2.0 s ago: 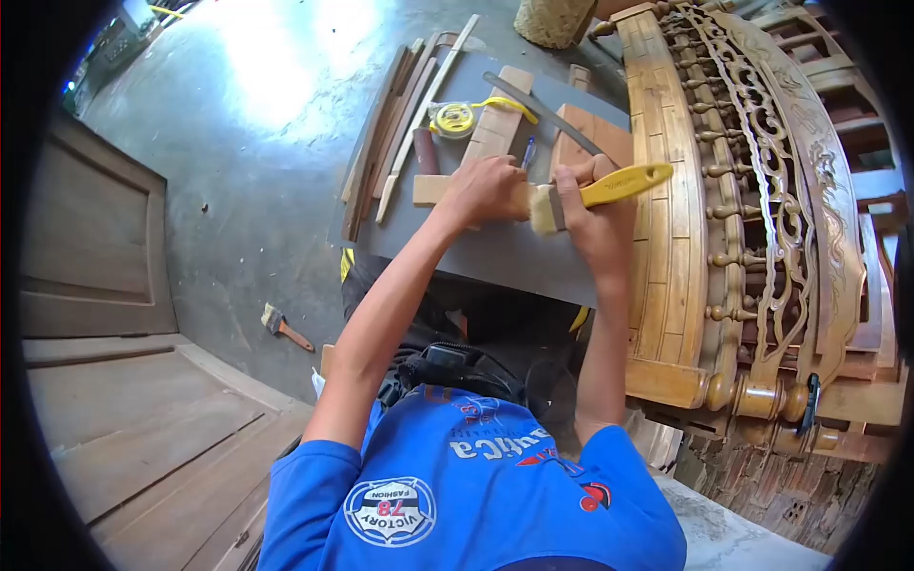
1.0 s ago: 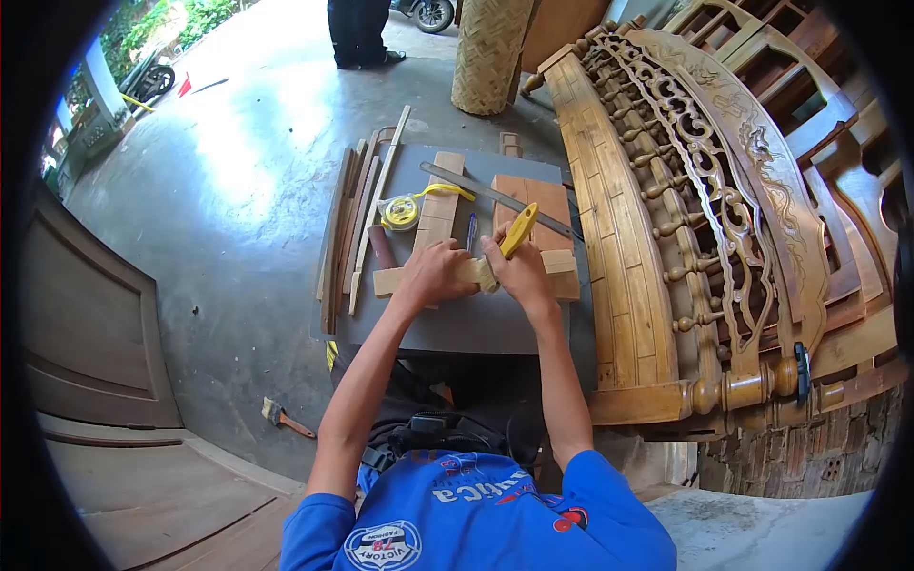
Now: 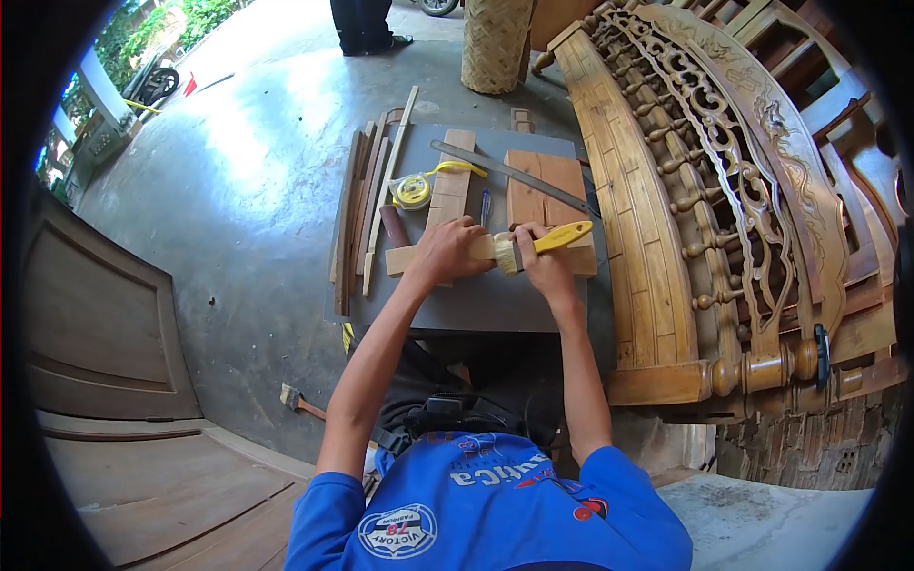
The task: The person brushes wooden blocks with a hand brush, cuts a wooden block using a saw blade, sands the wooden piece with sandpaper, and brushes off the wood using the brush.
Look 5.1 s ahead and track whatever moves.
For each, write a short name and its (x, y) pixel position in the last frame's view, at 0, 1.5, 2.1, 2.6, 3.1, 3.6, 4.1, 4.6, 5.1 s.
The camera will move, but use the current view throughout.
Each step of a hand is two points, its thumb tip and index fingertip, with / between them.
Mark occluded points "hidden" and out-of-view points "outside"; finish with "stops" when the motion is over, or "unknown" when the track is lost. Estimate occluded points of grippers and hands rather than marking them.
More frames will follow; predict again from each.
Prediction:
yellow-handled brush: (543, 243) (539, 233) (543, 263) (532, 258) (519, 241) (521, 240) (527, 246) (525, 241) (541, 234)
left hand: (492, 266)/(483, 236) (345, 397)/(342, 240) (473, 274)/(480, 240) (465, 266)/(468, 246) (465, 266)/(469, 247) (467, 272)/(469, 247) (474, 268)/(471, 240) stops
right hand: (522, 229)/(519, 232) (504, 223)/(510, 222) (509, 248)/(513, 253) (498, 241)/(505, 245) (499, 235)/(503, 239) (500, 234)/(505, 241) (503, 236)/(506, 244) (503, 240)/(506, 247) (523, 233)/(534, 241)

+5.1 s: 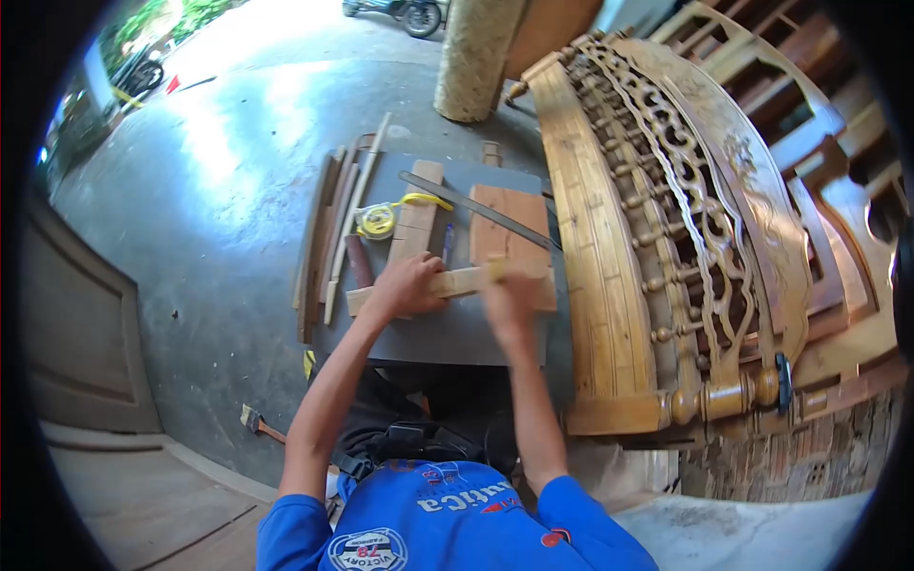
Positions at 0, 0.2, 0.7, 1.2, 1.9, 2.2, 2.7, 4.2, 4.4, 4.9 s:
yellow-handled brush: (503, 271) (508, 259) (526, 279) (416, 286) (490, 275) (594, 304) (557, 317) (495, 253) (447, 298) (468, 232)
long notched wooden block: (453, 284) (454, 284) (437, 286) (430, 286) (440, 287) (455, 286) (423, 189) (389, 211) (379, 209) (376, 199)
left hand: (441, 301)/(438, 274) (442, 303)/(436, 275) (409, 309)/(402, 266) (387, 312)/(360, 276) (381, 317)/(358, 275) (449, 307)/(442, 269) (436, 238)/(451, 189) (368, 162)/(413, 173) (365, 164)/(411, 159) (352, 143)/(404, 156)
right hand: (485, 270)/(496, 277) (488, 253)/(490, 255) (524, 259)/(528, 255) (392, 286)/(391, 280) (465, 270)/(467, 264) (586, 285)/(592, 277) (531, 315)/(531, 291) (461, 259)/(422, 242) (434, 299)/(406, 291) (442, 237)/(417, 224)

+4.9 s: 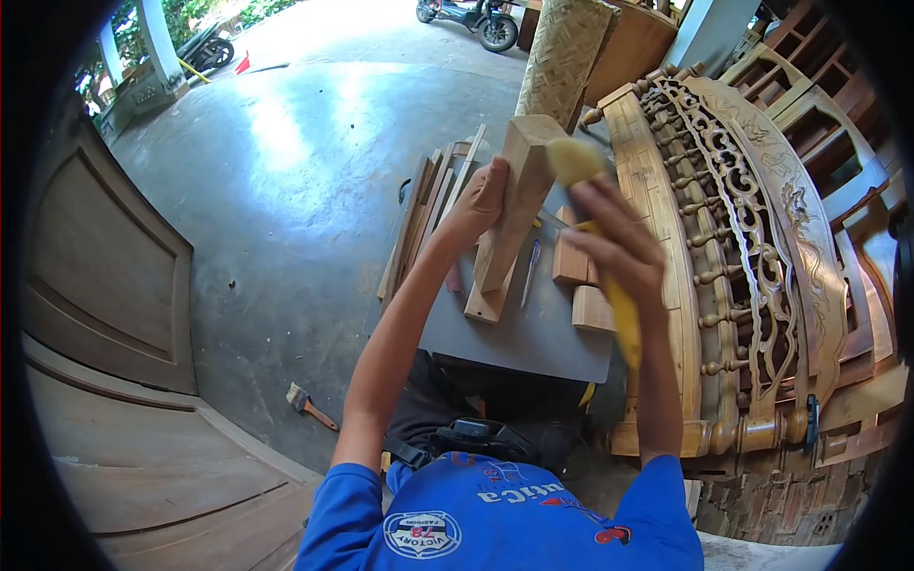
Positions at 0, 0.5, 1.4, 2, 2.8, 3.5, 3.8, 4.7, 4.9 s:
yellow-handled brush: (603, 250) (598, 223) (592, 254) (660, 42) (612, 255) (592, 255) (588, 275) (630, 390) (642, 389)
long notched wooden block: (514, 207) (503, 195) (534, 196) (549, 209) (534, 203) (514, 204) (513, 206) (571, 258) (564, 275)
left hand: (497, 152)/(530, 172) (480, 132)/(514, 144) (541, 189)/(537, 143) (575, 219)/(557, 164) (556, 202)/(543, 162) (477, 146)/(521, 165) (469, 152)/(519, 168) (575, 282)/(561, 253) (572, 297)/(561, 264)
right hand: (577, 251)/(564, 236) (579, 214)/(559, 199) (581, 229)/(567, 216) (629, 47)/(637, 47) (600, 259)/(581, 244) (571, 252)/(564, 239) (566, 264)/(561, 247) (631, 387)/(637, 378) (637, 391)/(649, 384)

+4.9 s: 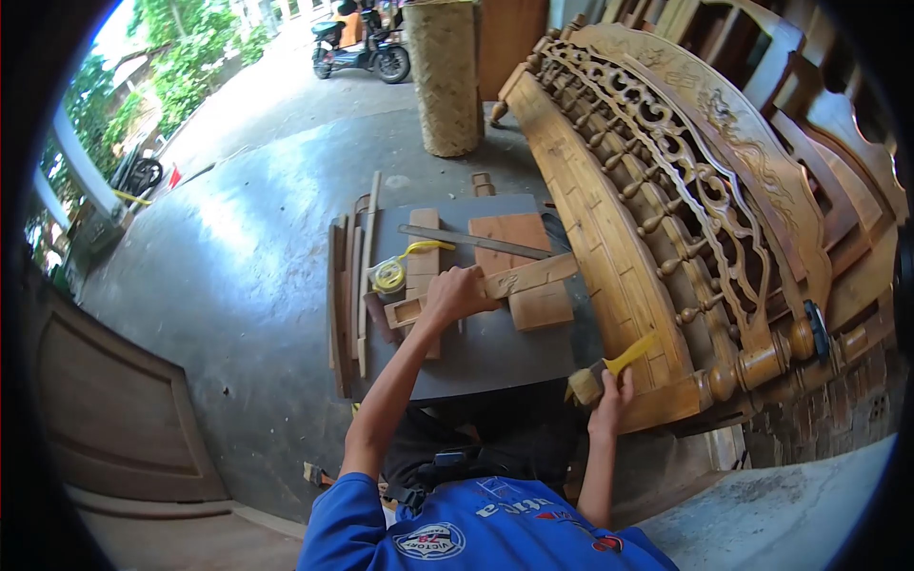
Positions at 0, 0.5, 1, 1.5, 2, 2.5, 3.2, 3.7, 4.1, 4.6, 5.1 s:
yellow-handled brush: (611, 367) (439, 277) (361, 276) (360, 294) stops
long metal saw blade: (478, 241) (478, 241) (476, 242) (479, 235) (535, 266) (521, 265) (472, 273) (491, 335) (485, 319) (473, 272) (485, 300)
left hand: (496, 308)/(477, 280) (442, 288)/(450, 287) (360, 288)/(355, 281) (439, 327)/(433, 300) (462, 317)/(459, 286) (465, 309)/(456, 286) (460, 303)/(453, 286) stops
right hand: (603, 373)/(618, 359) (461, 301)/(459, 278) (521, 245)/(520, 228) (531, 235)/(535, 229) (540, 332)/(507, 354) (532, 330)/(494, 355) (484, 327)/(487, 283) (507, 390)/(503, 338) (499, 374)/(496, 326) (484, 322)/(480, 275) (495, 355)/(490, 312)

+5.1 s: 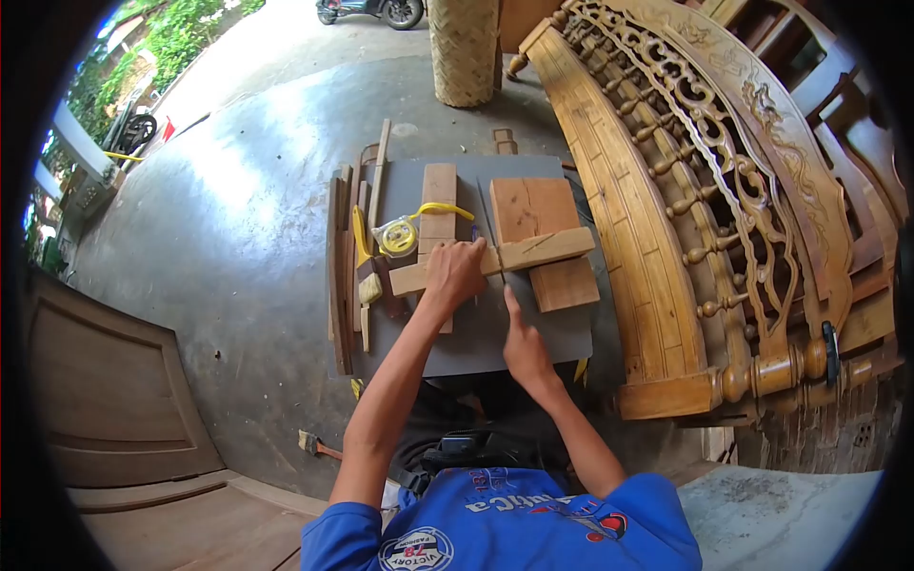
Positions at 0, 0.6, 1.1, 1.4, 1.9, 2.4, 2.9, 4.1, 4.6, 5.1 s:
long notched wooden block: (493, 260) (492, 247) stops
long metal saw blade: (501, 268) (510, 289) (523, 324) (493, 226) (497, 239) (515, 286) (528, 332) (489, 228) stops
left hand: (474, 271)/(474, 258) (475, 262)/(473, 242) (474, 262)/(472, 241) (478, 258)/(473, 240) (478, 261)/(475, 239) (474, 256)/(472, 240) stops
right hand: (514, 335)/(513, 288) (525, 352)/(525, 305) (537, 394)/(535, 341) (501, 281)/(503, 235) (506, 293)/(507, 249) (531, 358)/(529, 307) (545, 411)/(543, 356) (498, 274)/(500, 227) (494, 272)/(497, 228) (502, 282)/(503, 235)

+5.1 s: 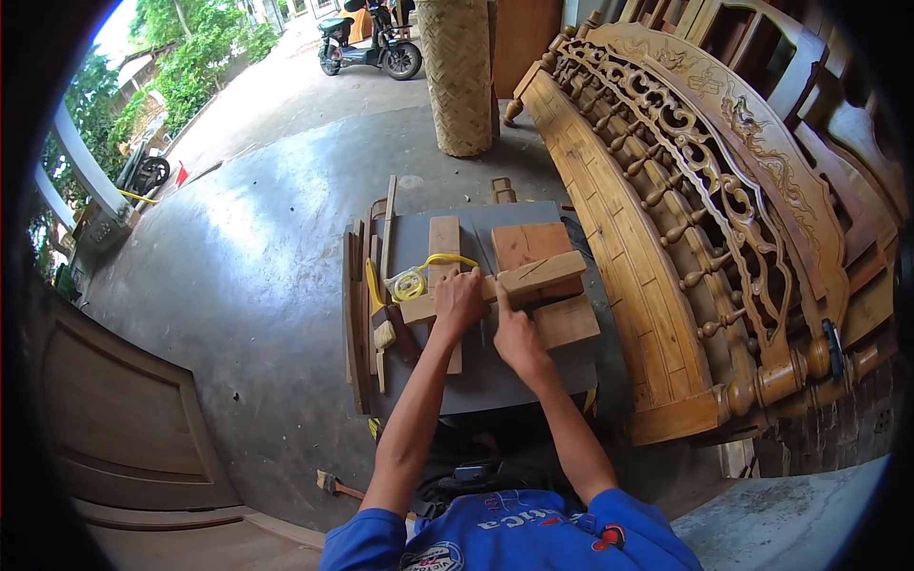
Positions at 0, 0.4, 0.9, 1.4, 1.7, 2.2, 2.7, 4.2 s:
long metal saw blade: (493, 276) (518, 343) (501, 291) (521, 351) (489, 276) (498, 297) (520, 345) (493, 274)
right hand: (505, 323)/(504, 280) (536, 409)/(535, 364) (518, 346)/(515, 301) (536, 405)/(532, 358) (495, 312)/(493, 273) (514, 345)/(508, 303) (536, 403)/(533, 359) (500, 322)/(501, 280)

